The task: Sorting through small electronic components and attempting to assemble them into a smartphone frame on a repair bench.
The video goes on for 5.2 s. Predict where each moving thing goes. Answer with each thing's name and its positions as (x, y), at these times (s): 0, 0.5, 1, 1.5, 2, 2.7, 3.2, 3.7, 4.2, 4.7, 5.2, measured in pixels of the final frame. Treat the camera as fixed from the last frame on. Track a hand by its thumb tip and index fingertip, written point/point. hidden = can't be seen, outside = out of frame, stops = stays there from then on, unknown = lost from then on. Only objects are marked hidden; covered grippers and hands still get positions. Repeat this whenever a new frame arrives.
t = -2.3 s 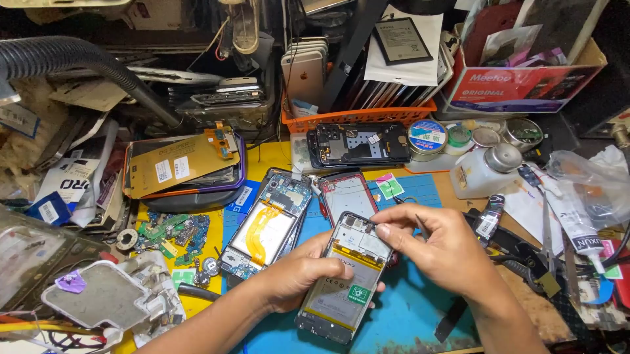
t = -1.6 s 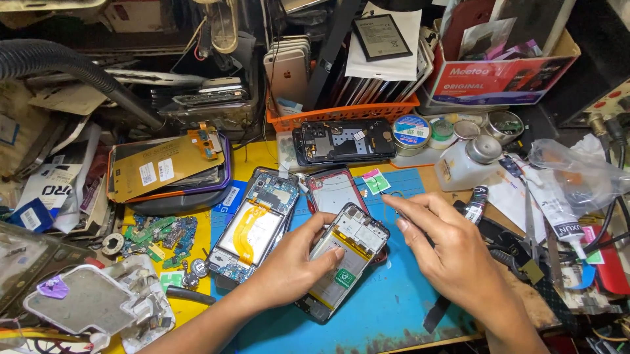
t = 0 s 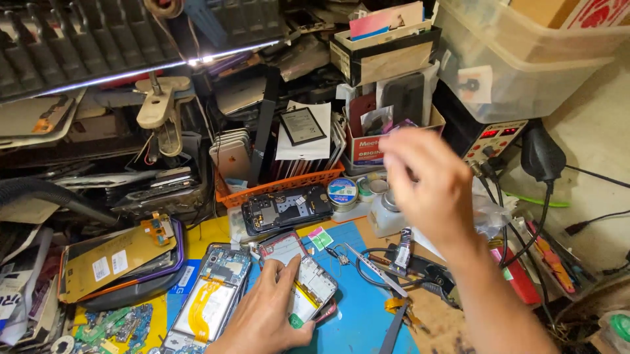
opened smartphone with yellow-edged battery: (303, 293) (305, 299) (303, 293) (291, 299) stops
white cardboard tray of packets with pink sheet: (384, 31) (369, 44) (370, 117) (385, 302) (388, 310) (386, 307) (386, 304) (366, 286) (327, 277) (309, 261) (311, 262)
black box of spare part packets: (389, 59) (371, 64) (378, 137) (392, 321) (391, 325) (388, 322) (397, 329) (394, 333) (383, 319) (378, 319) (376, 320)
left hand: (320, 324)/(301, 253) (316, 333)/(298, 260) (319, 328)/(301, 261) (315, 318)/(314, 297) outside/(348, 352) outside/(343, 329) (372, 349)/(350, 344) (333, 344)/(319, 333) (293, 331)/(277, 328) (281, 310)/(262, 312) (284, 309)/(266, 312)
right hand: (387, 158)/(381, 144) (372, 66)/(377, 45) (410, 162)/(403, 143) outside outside (406, 328)/(410, 311) outside/(416, 348) (405, 353)/(403, 339) (417, 321)/(414, 299) (399, 316)/(385, 287) (390, 320)/(382, 286)

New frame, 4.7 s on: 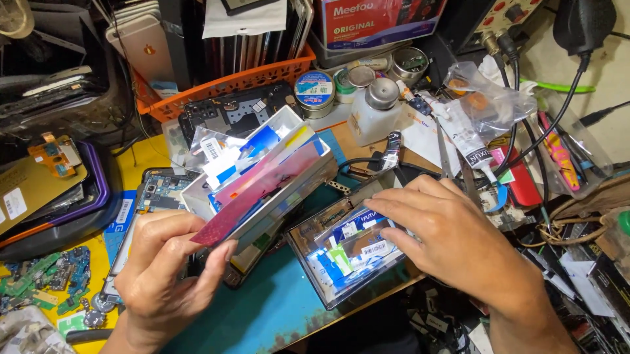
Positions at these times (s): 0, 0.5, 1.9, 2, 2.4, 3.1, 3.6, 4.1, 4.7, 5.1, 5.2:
white cardboard tray of packets with pink sheet: (261, 179) (264, 180) (476, 90) (485, 94) (455, 105) (432, 110) stops
black box of spare part packets: (356, 239) (353, 239) (367, 239) (367, 239) (357, 262) (355, 259) (360, 256) (223, 151) (159, 127) (123, 127) (123, 127)
left hand: (231, 241)/(205, 247) (234, 241)/(210, 247) (327, 324)/(294, 214) (336, 327)/(305, 216) (306, 327)/(300, 221) (344, 316)/(311, 305) (333, 311)/(314, 294) (231, 199)/(221, 186) (208, 191)/(207, 183) (187, 183)/(159, 136) (190, 177)/(158, 128)
right hand: (381, 233)/(365, 201) (370, 237)/(362, 201) (464, 148)/(546, 90) (468, 138)/(554, 92) (441, 153)/(518, 96) (437, 208)/(480, 150) (420, 291)/(410, 213) (292, 180)/(275, 113) (241, 182)/(223, 159) (237, 153)/(229, 147) (237, 151)/(228, 146)

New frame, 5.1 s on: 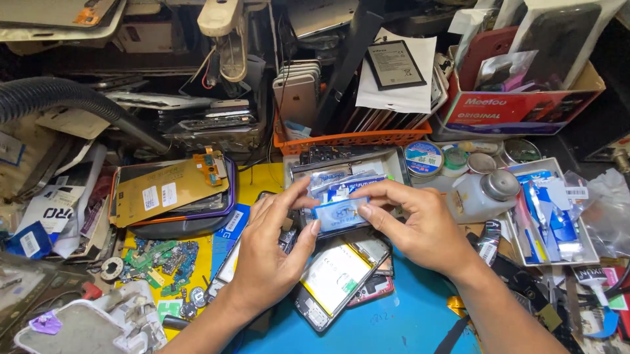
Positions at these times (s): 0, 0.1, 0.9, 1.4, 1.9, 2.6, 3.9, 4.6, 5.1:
bunch of small blue and green part packets: (341, 214) (339, 212) (339, 218) (325, 202) (318, 199) (319, 213) (309, 208) (317, 204) (312, 203)
dark blue packet with barcode: hidden hidden hidden hidden hidden (340, 214) (321, 201) hidden hidden
left hand: (316, 224)/(307, 180) (322, 220)/(311, 174) (317, 231)/(330, 207) (311, 218)/(320, 196) (304, 213)/(313, 189) (314, 218)/(323, 199) (311, 219)/(321, 195) (306, 214)/(311, 195) (302, 214)/(309, 182)
right hand: (362, 208)/(352, 200) (363, 207)/(351, 199) (359, 217)/(358, 206) (361, 214)/(357, 196) (354, 233)/(343, 227) (357, 212)/(354, 199) (334, 206)/(335, 200) (372, 203)/(376, 200) (366, 198)/(361, 192)

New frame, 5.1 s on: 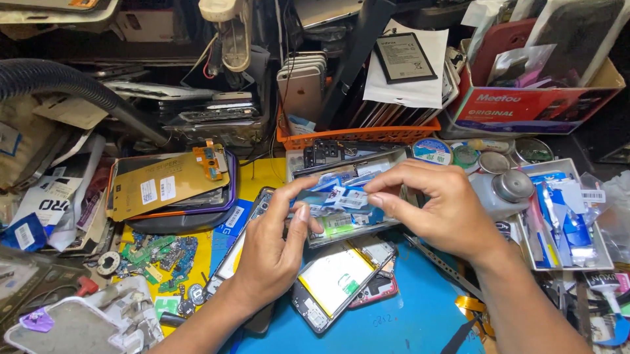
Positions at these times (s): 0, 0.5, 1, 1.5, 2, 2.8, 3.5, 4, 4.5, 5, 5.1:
bunch of small blue and green part packets: (315, 202) (314, 198) (304, 187) (310, 199) (312, 201) (308, 203) (312, 203) (309, 198) (316, 217) (303, 193) (315, 206)
green and white part packet: hidden hidden (355, 180) (320, 201) (313, 203) (307, 204) hidden hidden hidden hidden hidden
green and white part packet: hidden hidden hidden hidden hidden hidden (326, 193) (317, 201) (325, 218) (301, 191) (317, 203)
left hand: (304, 212)/(312, 180) (307, 213)/(307, 188) (296, 204)/(295, 170) (307, 210)/(309, 178) (294, 205)/(311, 179) (288, 200)/(309, 181) (304, 204)/(326, 195) (302, 203)/(314, 180) (313, 232)/(317, 167) (314, 199)/(328, 210) (320, 209)/(330, 219)
right hand: (372, 197)/(366, 190) (346, 218)/(344, 204) (377, 188)/(378, 191) (342, 224)/(343, 218) (346, 215)/(343, 190) (348, 200)/(339, 183) (344, 201)/(338, 175) (341, 216)/(330, 201) (340, 218)/(334, 201) (346, 195)/(336, 174) (351, 190)/(346, 173)

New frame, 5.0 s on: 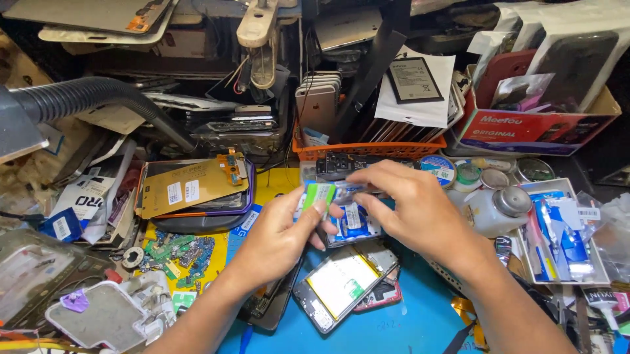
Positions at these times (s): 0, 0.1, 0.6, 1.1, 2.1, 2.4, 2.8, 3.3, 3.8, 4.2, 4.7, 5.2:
bunch of small blue and green part packets: (319, 200) (329, 212) (324, 220) (317, 210) (314, 215) (314, 213) (302, 214) (312, 218) (308, 213) (311, 215) (305, 216) (301, 217)
green and white part packet: (317, 198) (331, 210) (325, 219) (318, 206) hidden hidden hidden hidden hidden hidden hidden hidden
light blue packet with barcode: hidden hidden hidden hidden hidden hidden hidden (376, 202) (364, 193) (331, 215) (313, 207) (305, 212)
white packet with handwriting: hidden hidden hidden hidden hidden hidden hidden hidden hidden hidden (368, 207) (352, 201)
left hand: (328, 206)/(340, 217) (334, 214)/(342, 225) (332, 226)/(336, 235) (322, 212)/(340, 207) (323, 216)/(339, 193) (323, 214)/(334, 215) (321, 220)/(337, 239) (325, 217)/(337, 194) (324, 215)/(336, 196) (324, 213)/(334, 220) (311, 204)/(325, 173) (313, 208)/(321, 187)
right hand: (358, 204)/(349, 184) (361, 200)/(358, 183) (356, 230)/(354, 201) (353, 210)/(350, 207) (371, 207)/(373, 192) (352, 197)/(351, 188) (323, 259)/(318, 232) (374, 205)/(375, 195) (369, 186)/(365, 206) (340, 214)/(332, 200) (372, 213)/(372, 193) (369, 199)/(362, 197)

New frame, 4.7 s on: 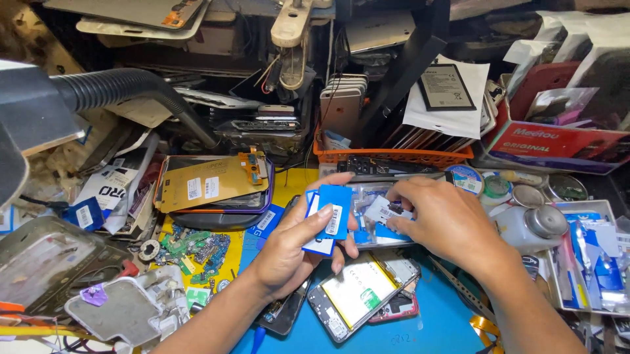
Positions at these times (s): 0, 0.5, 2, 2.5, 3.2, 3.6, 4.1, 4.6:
white packet with handwriting: (388, 213) (374, 208) (324, 219) hidden hidden hidden hidden hidden
white and navy Life Future packet: hidden hidden hidden hidden (406, 220) (406, 220) (396, 222) (400, 207)
left hand: (334, 208)/(347, 176) (335, 213)/(343, 191) (332, 207)/(343, 189) (332, 207)/(349, 186) (341, 217)/(346, 193) (331, 208)/(348, 197) (320, 200)/(338, 181) (331, 207)/(346, 190)
right hand: (392, 221)/(393, 200) (392, 207)/(385, 203) (400, 204)/(399, 202) (384, 211)/(375, 205) (421, 191)/(415, 186) (386, 209)/(386, 203) (395, 222)/(391, 193) (416, 199)/(411, 200)

